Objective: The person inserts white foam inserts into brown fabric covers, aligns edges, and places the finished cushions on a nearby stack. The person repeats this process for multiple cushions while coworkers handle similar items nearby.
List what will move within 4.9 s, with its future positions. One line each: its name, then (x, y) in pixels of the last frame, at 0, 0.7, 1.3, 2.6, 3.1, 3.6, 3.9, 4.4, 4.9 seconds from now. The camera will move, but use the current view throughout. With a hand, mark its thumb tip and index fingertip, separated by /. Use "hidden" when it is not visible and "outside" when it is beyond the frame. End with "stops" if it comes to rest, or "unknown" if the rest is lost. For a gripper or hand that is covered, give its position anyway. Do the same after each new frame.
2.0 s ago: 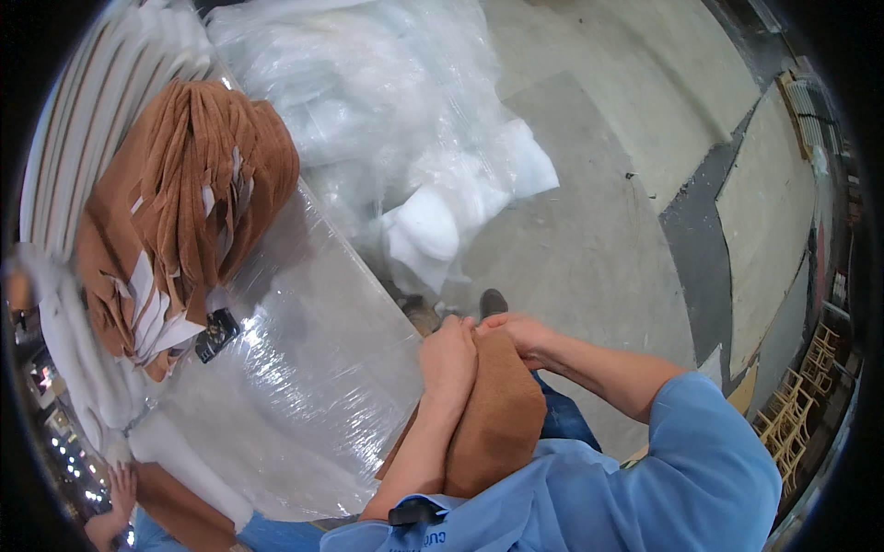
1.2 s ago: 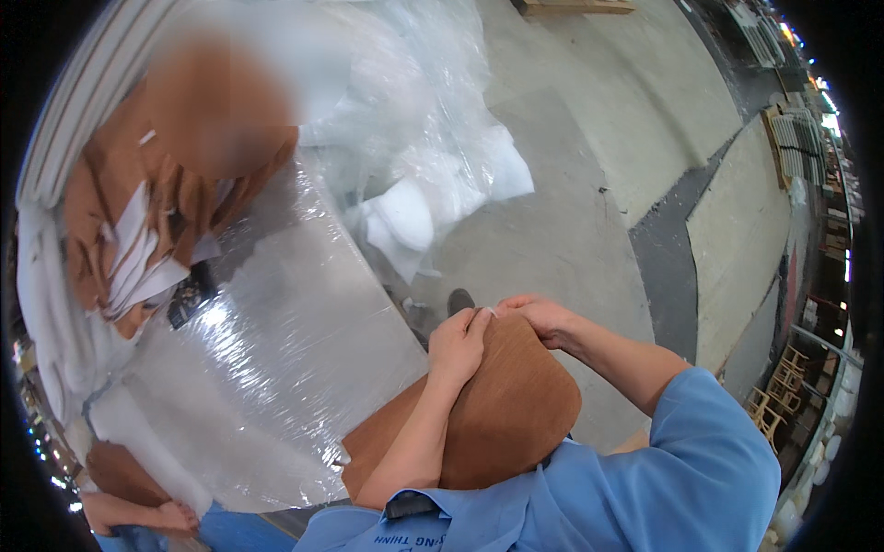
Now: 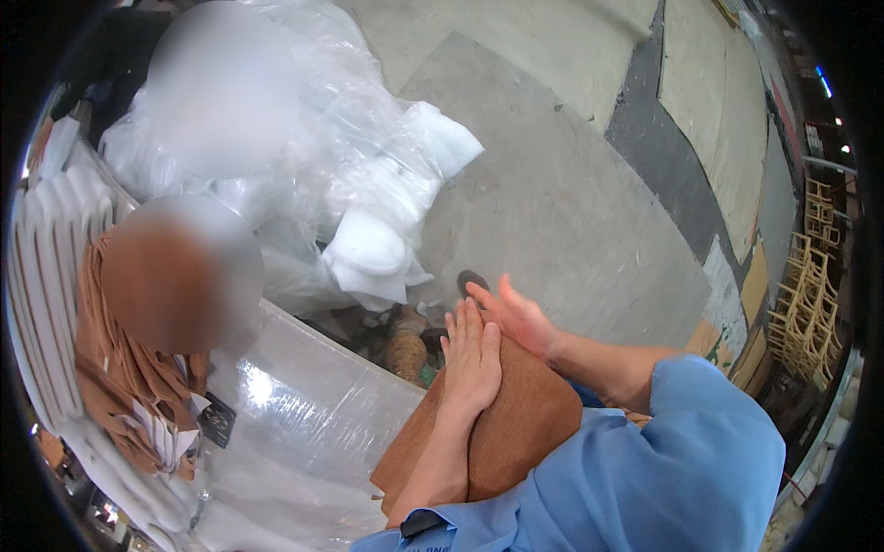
brown fabric-covered cushion: (495, 425) (477, 421) (479, 416) (484, 441) (494, 437) (480, 441) (423, 477) (380, 535) (375, 536)
left hand: (490, 324)/(467, 299) (444, 370)/(459, 338) (457, 345)/(451, 311) (433, 490)/(464, 484) (431, 484)/(463, 479) (387, 503)/(414, 475) (370, 551)/(362, 529) outside outside
right hand: (505, 272)/(461, 291) (511, 252)/(477, 260) (445, 302)/(434, 284) (469, 323)/(504, 323) (465, 316)/(500, 320) (475, 322)/(480, 320) (481, 321)/(450, 310) (419, 330)/(389, 356) (440, 336)/(401, 356)

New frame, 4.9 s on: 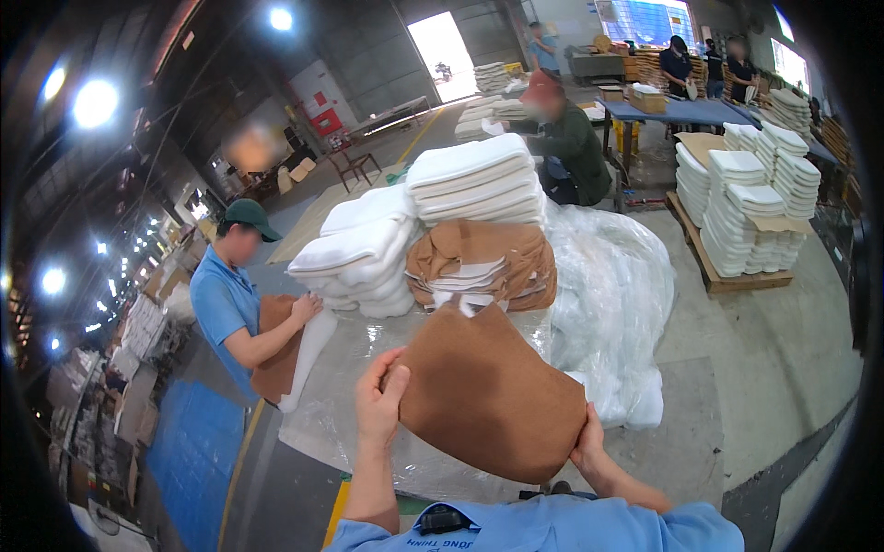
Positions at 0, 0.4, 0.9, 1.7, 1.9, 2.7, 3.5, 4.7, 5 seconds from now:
brown fabric-covered cushion: (488, 393) (513, 373) (500, 436) (523, 460) (523, 460) (516, 463) (525, 489) (528, 470) (535, 464)
left hand: (396, 369)/(399, 351) (478, 415)/(471, 381) (511, 431)/(514, 395) (591, 465)/(582, 452) (581, 466)/(577, 447) (580, 453)/(568, 452) (575, 440)/(562, 449) (564, 447)/(559, 455) (566, 445)/(561, 454)
right hand: (588, 403)/(565, 399) (560, 419)/(540, 413) (556, 424)/(555, 425) (559, 464)/(552, 464) (562, 462)/(554, 457) (576, 461)/(563, 456) (571, 449)/(556, 459) (596, 442)/(570, 446) (611, 450)/(587, 444)

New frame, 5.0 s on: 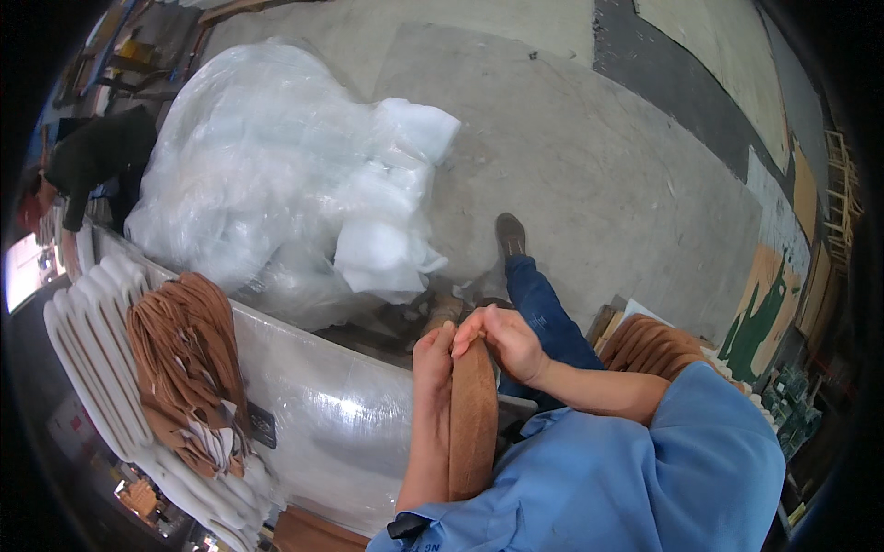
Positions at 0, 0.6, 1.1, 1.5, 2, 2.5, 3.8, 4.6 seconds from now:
brown fabric-covered cushion: (471, 414) (466, 440) (484, 422) (496, 409) (470, 406) (444, 409) (476, 425) (480, 418)
left hand: (448, 320)/(460, 335) (421, 461)/(429, 428) (460, 454)/(461, 426) (450, 428)/(435, 428) (450, 427)/(429, 430) (429, 435)/(436, 430) (521, 483)/(531, 460) (508, 479)/(515, 453)
right hand: (492, 294)/(465, 332) (499, 305)/(474, 336) (457, 297)/(475, 335) (442, 351)/(459, 332) (399, 394)/(399, 381) (362, 402)/(371, 399) (382, 367)/(404, 330) (371, 387)/(388, 348)

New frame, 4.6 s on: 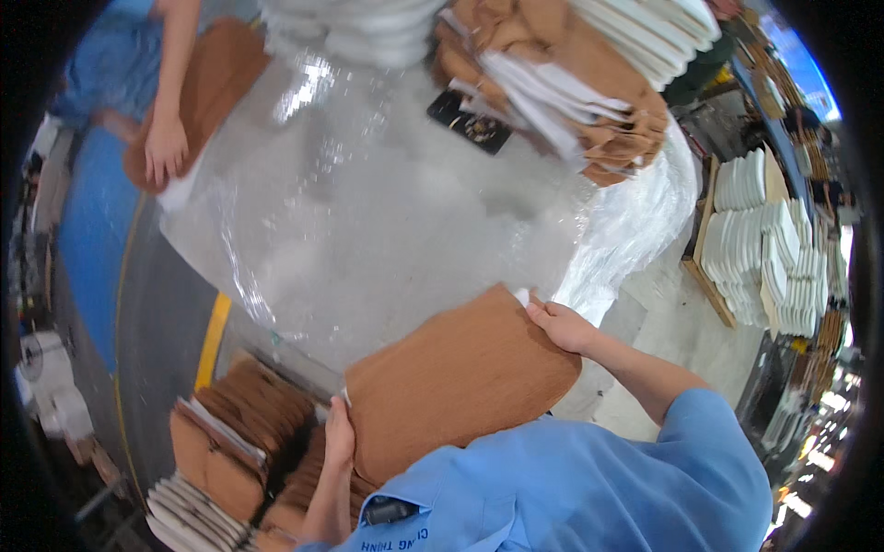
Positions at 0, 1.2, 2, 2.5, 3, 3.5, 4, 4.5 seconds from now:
brown fabric-covered cushion: (460, 386) (482, 323) (487, 331) (460, 341) (460, 330) (451, 338) (445, 313) (448, 327)
small tuft of white batting: hidden hidden hidden hidden (403, 435) (402, 402) (369, 413) (378, 447)
left hand: (330, 395)/(350, 393) (462, 401)/(446, 341) (452, 383)/(435, 333) (409, 463)/(378, 392) (429, 429)/(403, 393) (424, 425)/(407, 394) (415, 423)/(395, 383) (410, 420)/(404, 406)
right hand: (529, 304)/(534, 314) (545, 203)/(548, 202) (512, 200)/(515, 192) (467, 265)/(463, 255) (423, 428)/(397, 430) (406, 403)/(397, 389) (353, 424)/(360, 428) (388, 455)/(377, 447)

